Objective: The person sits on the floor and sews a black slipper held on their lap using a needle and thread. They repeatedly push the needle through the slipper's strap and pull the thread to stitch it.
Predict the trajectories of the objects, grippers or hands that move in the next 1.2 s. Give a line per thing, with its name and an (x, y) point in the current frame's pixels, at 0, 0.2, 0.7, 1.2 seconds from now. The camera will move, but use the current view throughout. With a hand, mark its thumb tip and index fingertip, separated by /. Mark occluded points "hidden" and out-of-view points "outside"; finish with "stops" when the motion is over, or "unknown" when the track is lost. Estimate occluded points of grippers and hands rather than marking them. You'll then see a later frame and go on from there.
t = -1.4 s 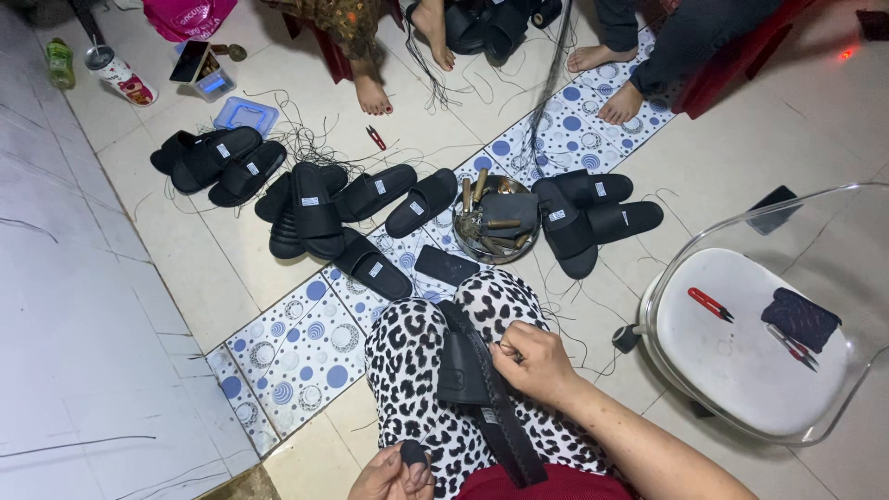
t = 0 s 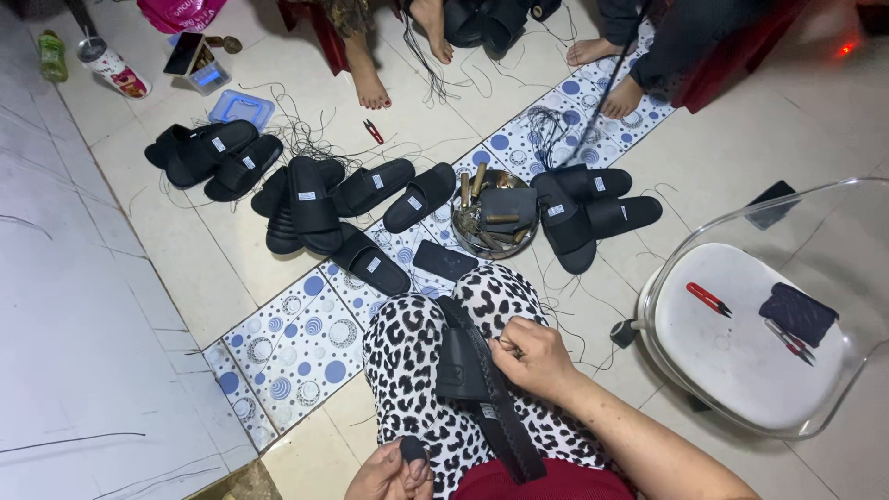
sewing awl needle: (506, 346) (533, 344) (514, 349) hidden
left hand: (405, 451)/(413, 468) (409, 479)/(413, 491) (388, 417)/(342, 389) (499, 423)/(449, 340)
right hand: (494, 341)/(515, 355) (508, 343)/(527, 354) (540, 355)/(505, 337) (511, 359)/(486, 362)

